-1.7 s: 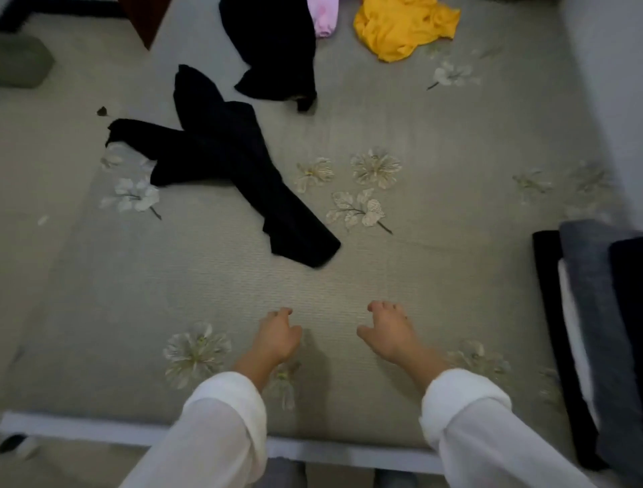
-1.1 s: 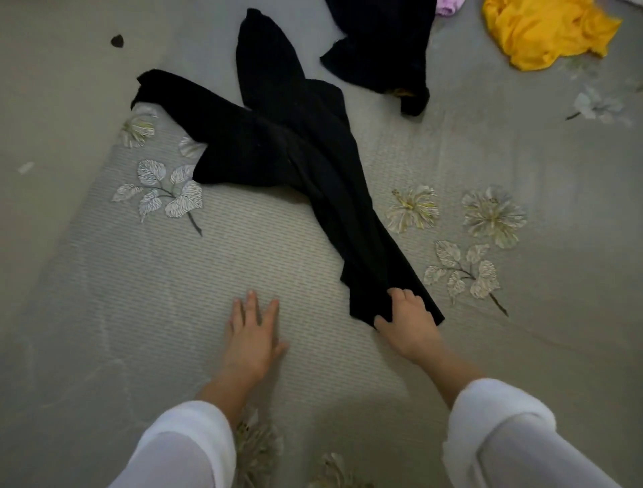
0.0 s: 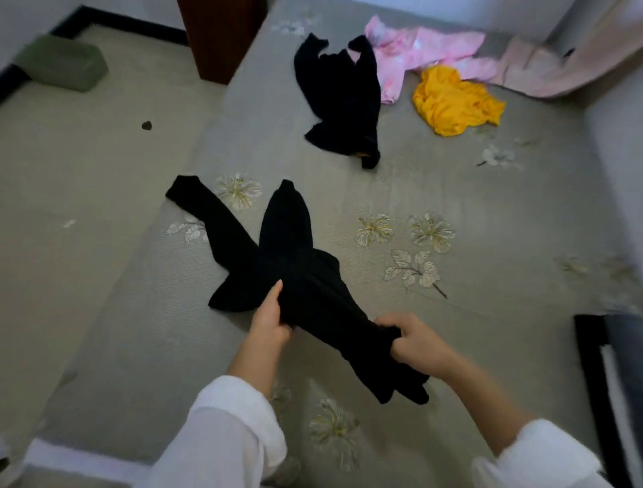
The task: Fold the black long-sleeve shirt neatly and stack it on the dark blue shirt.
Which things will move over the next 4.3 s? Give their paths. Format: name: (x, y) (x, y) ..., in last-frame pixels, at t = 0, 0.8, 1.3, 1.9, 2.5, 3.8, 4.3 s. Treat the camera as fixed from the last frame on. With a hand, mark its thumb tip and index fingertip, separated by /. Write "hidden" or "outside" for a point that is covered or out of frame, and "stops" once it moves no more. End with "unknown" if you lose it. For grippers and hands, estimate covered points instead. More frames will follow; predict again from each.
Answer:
black long-sleeve shirt: (303, 287) (442, 305) (584, 395) (490, 368) (439, 391) (503, 468) outside
left hand: (288, 279)/(291, 287) (292, 209)/(306, 213) (432, 341)/(419, 274) (547, 222)/(555, 244) (350, 154)/(356, 194) (447, 277)/(458, 267) (516, 406)/(469, 331)
right hand: (400, 352)/(383, 348) (582, 290)/(521, 287) outside/(631, 256) outside (585, 343)/(518, 325) (512, 329)/(501, 333) (552, 314)/(532, 327)

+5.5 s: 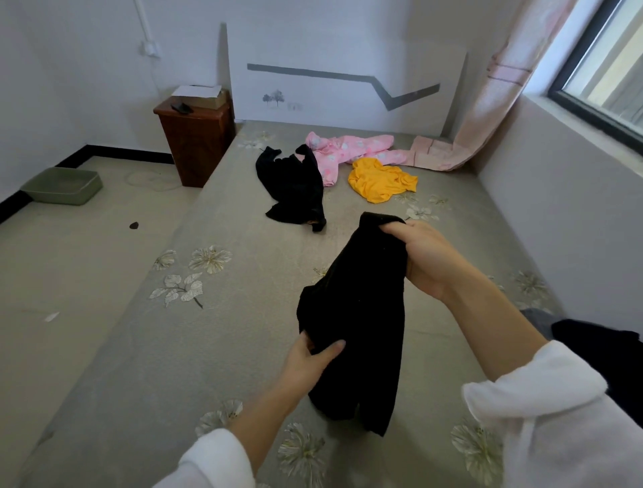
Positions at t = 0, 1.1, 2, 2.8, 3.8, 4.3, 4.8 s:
black long-sleeve shirt: (362, 317) (345, 305) (330, 223) (313, 343) (313, 347) (337, 339) (341, 339)
left hand: (340, 345)/(331, 325) (216, 255)/(212, 260) (204, 209)/(215, 193) (244, 438)/(247, 448) (380, 399)/(366, 374) (388, 402)/(371, 377) (389, 410)/(377, 381)
right hand: (374, 229)/(373, 245) (445, 297)/(450, 286) (455, 227)/(444, 206) (373, 451)/(376, 453) (435, 393)/(432, 397) (457, 347)/(442, 343) (456, 331)/(464, 329)

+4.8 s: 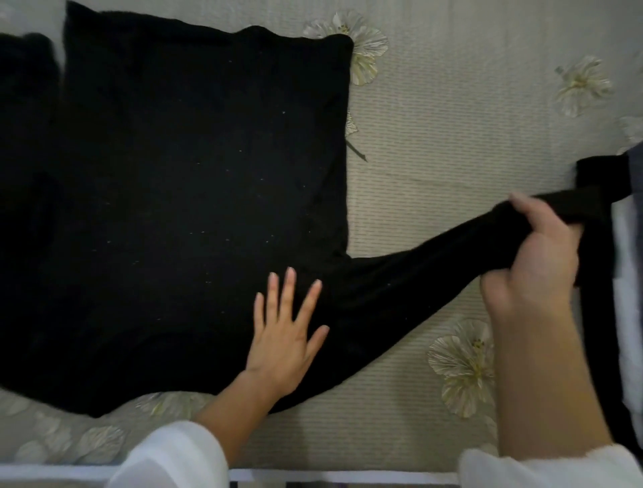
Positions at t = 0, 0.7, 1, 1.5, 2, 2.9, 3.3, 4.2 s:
black long-sleeve shirt: (201, 216) (199, 218) (217, 216) (213, 214) (263, 219) (248, 213) (244, 219) (188, 217)
left hand: (326, 324)/(312, 277) (264, 352)/(292, 338) (181, 177)/(165, 172) (168, 150)/(152, 125) outside outside outside (82, 291)/(95, 248)
right hand: (506, 197)/(523, 188) (290, 279)/(299, 238) (264, 290)/(284, 242) (246, 289)/(255, 252) (116, 252)/(115, 205) (118, 248)/(121, 208) (120, 247)/(123, 207) (169, 221)/(200, 214)

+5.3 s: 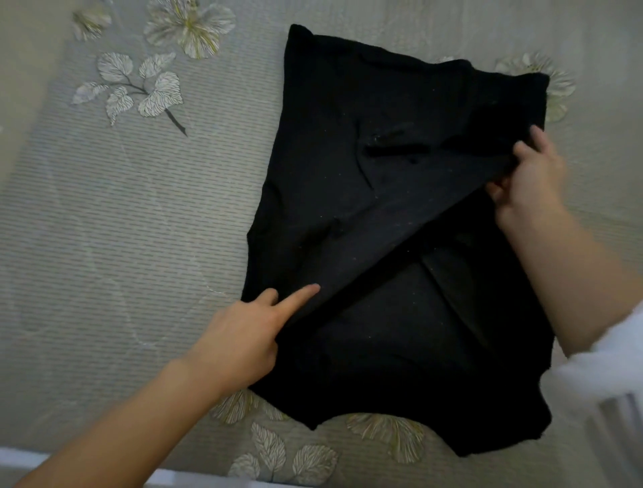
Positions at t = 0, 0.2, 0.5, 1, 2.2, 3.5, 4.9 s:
black long-sleeve shirt: (402, 241) (400, 240) (400, 241) (397, 240) (414, 258) (415, 269) (469, 283)
left hand: (280, 328)/(318, 271) (312, 344)/(325, 313) (293, 248)/(285, 209) (246, 236)/(241, 219) (288, 360)/(307, 346) (385, 260)/(377, 218) (408, 303)/(392, 260)
right hand: (511, 146)/(529, 123) (485, 198)/(506, 207) (441, 234)/(494, 225) (295, 337)/(301, 296) (517, 382)/(485, 339) (456, 273)/(467, 236) (584, 261)/(533, 255)

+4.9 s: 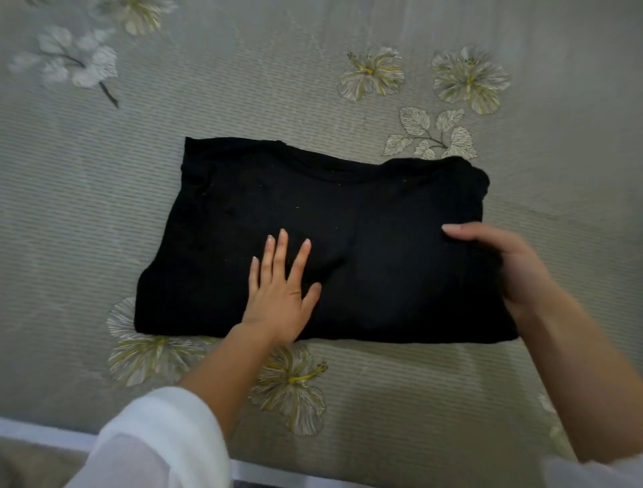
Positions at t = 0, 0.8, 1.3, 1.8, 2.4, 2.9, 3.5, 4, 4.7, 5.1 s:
black long-sleeve shirt: (332, 247) (221, 227) (236, 229) (295, 250) (297, 249) (299, 260) (593, 417) outside outside outside
left hand: (318, 279)/(302, 235) (176, 272)/(168, 246) (164, 296)/(152, 271) (225, 324)/(227, 344) (267, 250)/(257, 210) (214, 251)/(217, 249) (456, 331)/(455, 291) outside outside outside
right hand: (447, 231)/(414, 229) (222, 257)/(229, 238) (259, 292)/(297, 263) (354, 212)/(339, 186) (341, 259)/(355, 222) (366, 274)/(364, 271) outside outside outside outside

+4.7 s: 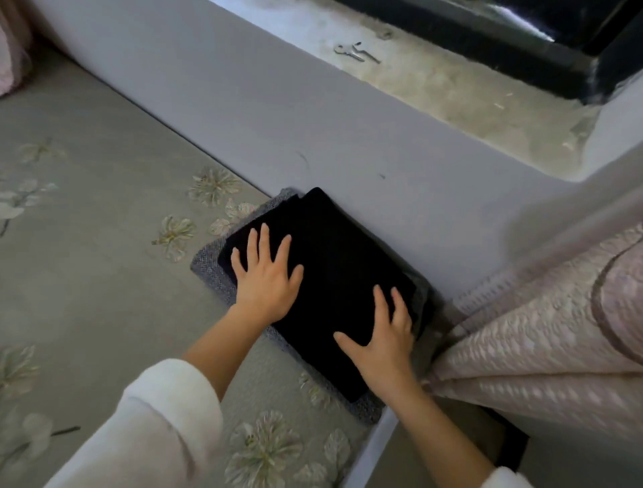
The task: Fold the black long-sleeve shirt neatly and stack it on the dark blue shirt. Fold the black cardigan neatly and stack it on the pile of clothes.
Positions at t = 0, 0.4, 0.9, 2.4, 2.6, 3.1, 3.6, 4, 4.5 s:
left hand: (300, 263)/(286, 232) (301, 296)/(273, 262) (188, 428)/(172, 401) unknown
right hand: (334, 330)/(378, 283) (319, 356)/(349, 302) (244, 417)/(248, 362) unknown

